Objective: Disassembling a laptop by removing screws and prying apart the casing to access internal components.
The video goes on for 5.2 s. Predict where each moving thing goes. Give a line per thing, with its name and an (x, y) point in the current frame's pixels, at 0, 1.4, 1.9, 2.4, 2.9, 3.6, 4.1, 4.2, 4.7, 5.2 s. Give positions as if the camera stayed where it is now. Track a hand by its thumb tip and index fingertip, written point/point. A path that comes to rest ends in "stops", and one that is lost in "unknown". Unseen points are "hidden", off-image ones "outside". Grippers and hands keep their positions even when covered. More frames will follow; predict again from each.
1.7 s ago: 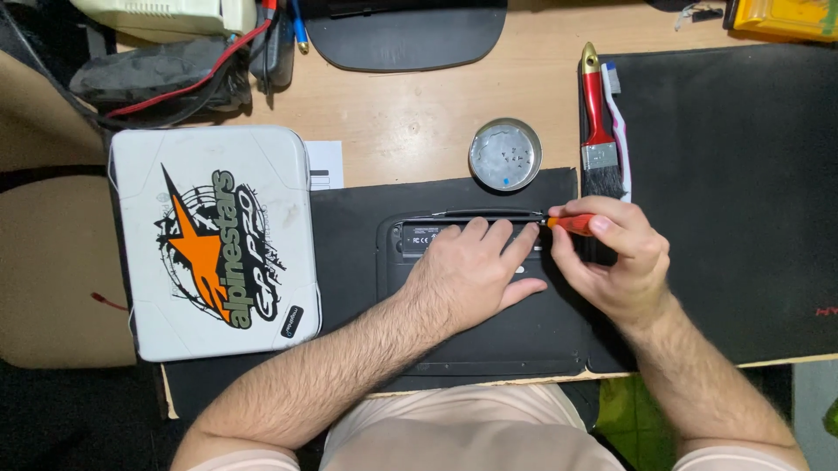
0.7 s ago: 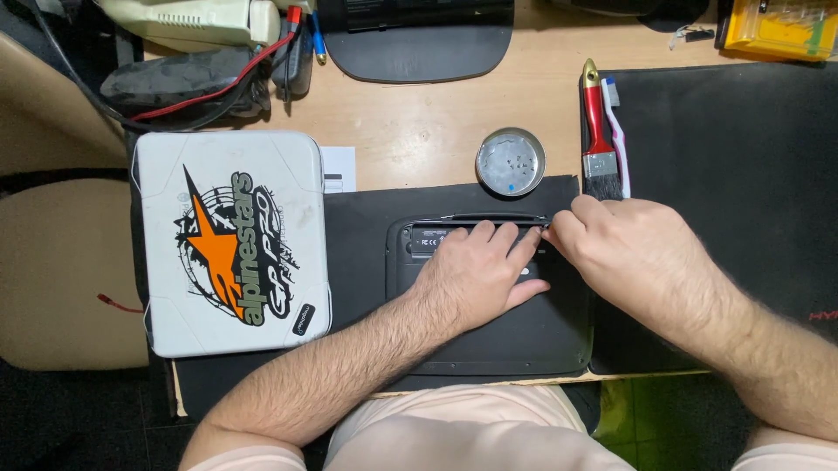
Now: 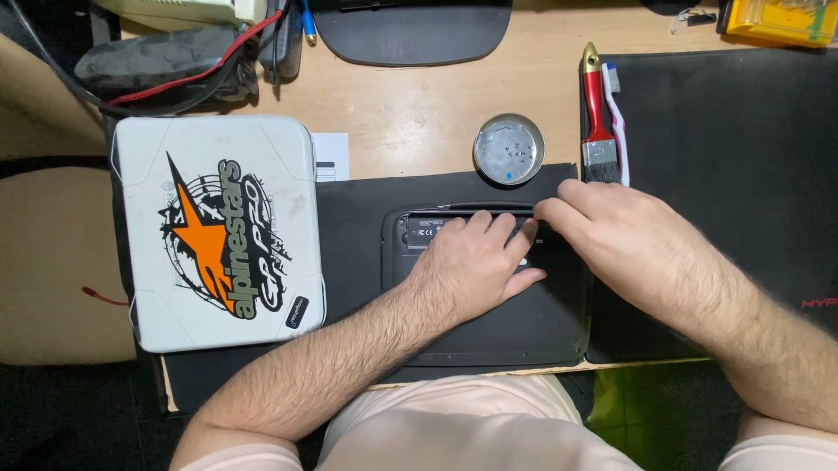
orange-handled screwdriver: hidden hidden hidden (546, 219) (558, 219) (561, 223) (564, 226) (591, 226) (575, 147) (563, 151)
left hand: (541, 274)/(529, 224) (542, 274)/(529, 225) (542, 274)/(529, 229) (541, 272)/(532, 222) (543, 272)/(532, 220) (541, 272)/(532, 221) (538, 269)/(520, 232) (534, 267)/(515, 240) (462, 262)/(444, 243) (457, 260)/(434, 245)
right hand: (570, 234)/(549, 220) (576, 235)/(543, 222) (567, 233)/(544, 222) (552, 223)/(583, 234) (562, 220)/(586, 221) (578, 227)/(577, 231) (570, 235)/(581, 229) (574, 237)/(584, 223) (565, 139)/(570, 136) (548, 143)/(557, 143)

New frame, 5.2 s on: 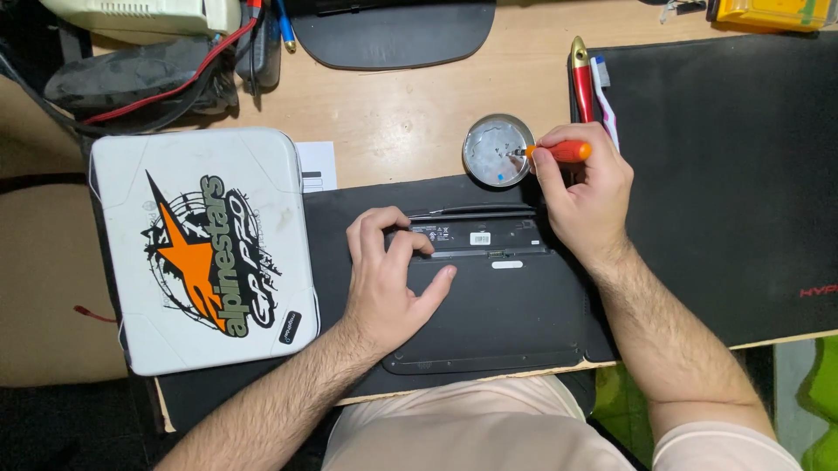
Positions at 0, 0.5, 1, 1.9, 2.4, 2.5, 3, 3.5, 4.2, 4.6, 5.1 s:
orange-handled screwdriver: (554, 152) (566, 165) (514, 223) (510, 234) (512, 231) (505, 225) (485, 232) (481, 233) (445, 222) hidden hidden
left hand: (451, 267)/(426, 253) (448, 269)/(421, 253) (454, 255)/(438, 236) (445, 249)/(441, 251) (445, 253)/(429, 242) (446, 257)/(423, 245) (451, 274)/(427, 248) (458, 280)/(431, 243) (458, 282)/(431, 232) (461, 285)/(432, 237) (462, 283)/(431, 226)
right hand: (538, 145)/(547, 143) (552, 156)/(560, 156) (511, 221)/(516, 215) (502, 232)/(507, 223) (501, 230)/(514, 216) (491, 225)/(508, 208) (467, 231)/(481, 220) (464, 231)/(475, 222) (456, 230)/(459, 225) (439, 235)/(445, 232) (463, 222)/(461, 233)

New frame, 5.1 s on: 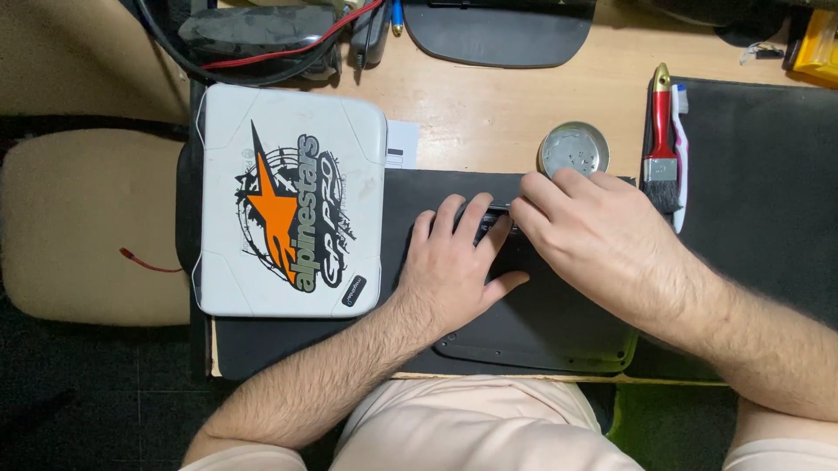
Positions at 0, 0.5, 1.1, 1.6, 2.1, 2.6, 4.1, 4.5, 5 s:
orange-handled screwdriver: hidden hidden (528, 213) hidden hidden hidden (656, 169) (648, 166) (642, 170)
left hand: (525, 275)/(507, 215) (525, 274)/(509, 220) (525, 274)/(506, 224) (526, 274)/(509, 220) (526, 274)/(506, 222) (525, 272)/(507, 222) (534, 259)/(523, 230) stops
right hand: (544, 214)/(543, 224) (520, 207)/(564, 226) (522, 211)/(575, 218) (554, 215)/(548, 226) (515, 220)/(550, 223) (525, 218)/(537, 220) (642, 163)/(667, 157) (636, 161)/(658, 157) (629, 165)/(650, 161)

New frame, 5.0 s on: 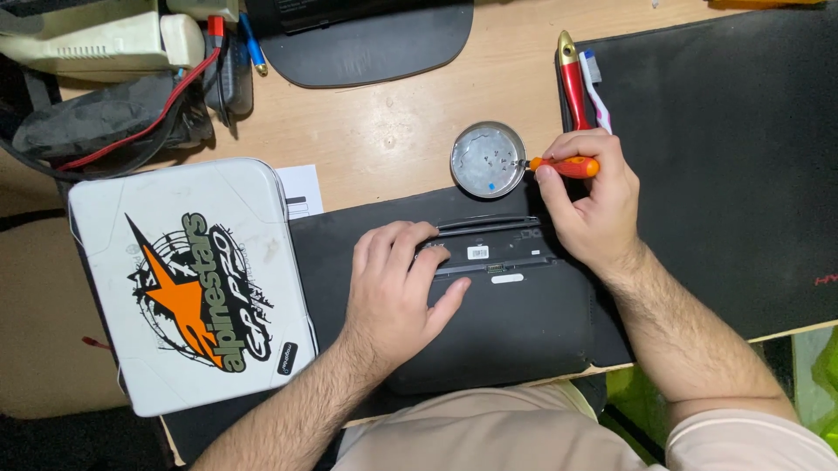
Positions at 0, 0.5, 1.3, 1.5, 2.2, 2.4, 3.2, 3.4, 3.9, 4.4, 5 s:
orange-handled screwdriver: (557, 166) (544, 219) (550, 234) (554, 248) (526, 253) (526, 253) (495, 244) (502, 243) (494, 246) (503, 242) (504, 241)
left hand: (463, 281)/(445, 256) (455, 268)/(441, 252) (460, 272)/(446, 258) (471, 280)/(452, 266) (501, 317)/(475, 247) (503, 316)/(476, 244) (498, 309)/(474, 248) stops
right hand: (542, 163)/(561, 155) (535, 217)/(555, 203) (542, 233)/(568, 217) (537, 246)/(566, 235) (508, 247)/(526, 246) (507, 246)/(525, 246) (484, 240)/(509, 235) (487, 241)/(517, 231) (477, 240)/(494, 241) (491, 235)/(511, 235) (491, 236)/(513, 236)

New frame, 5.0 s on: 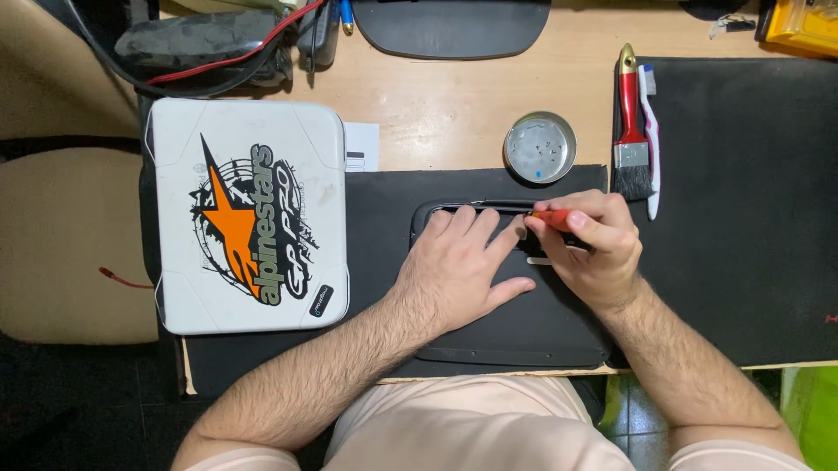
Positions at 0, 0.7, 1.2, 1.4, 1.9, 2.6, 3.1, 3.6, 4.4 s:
orange-handled screwdriver: (553, 217) (554, 216) (554, 213) (555, 215) (551, 214) (554, 217) (556, 216) (593, 207) (606, 154)
right hand: (537, 215)/(567, 209) (540, 214)/(573, 206) (529, 210)/(560, 206) (542, 213)/(578, 205) (532, 212)/(561, 205) (531, 215)/(564, 207) (538, 212)/(571, 205) (584, 209)/(644, 194) (598, 155)/(638, 136)

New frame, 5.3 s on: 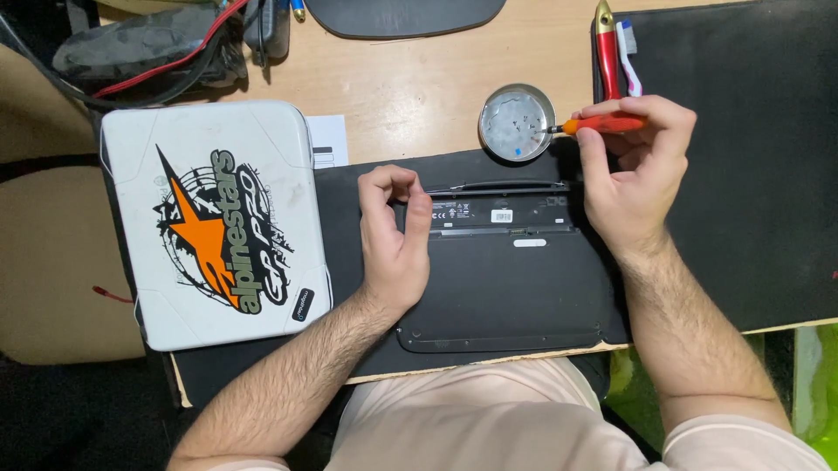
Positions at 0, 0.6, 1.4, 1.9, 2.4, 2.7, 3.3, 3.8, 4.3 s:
orange-handled screwdriver: (592, 126) (537, 195) (526, 205) (524, 206) (523, 216) (522, 219) (523, 220) (518, 196) (473, 181)
left hand: (416, 194)/(411, 181) (445, 239)/(437, 218) (464, 225)/(459, 228) (467, 232)/(459, 229) (468, 233)/(458, 231) (468, 233)/(460, 231) (471, 238)/(462, 220) (449, 234)/(407, 199) (457, 263)/(435, 228)
right hand: (585, 125)/(626, 103) (537, 201)/(572, 170) (526, 211)/(555, 183) (524, 209)/(552, 174) (516, 224)/(548, 195) (515, 227)/(545, 202) (518, 229)/(550, 204) (514, 206)/(567, 180) (465, 193)/(503, 153)

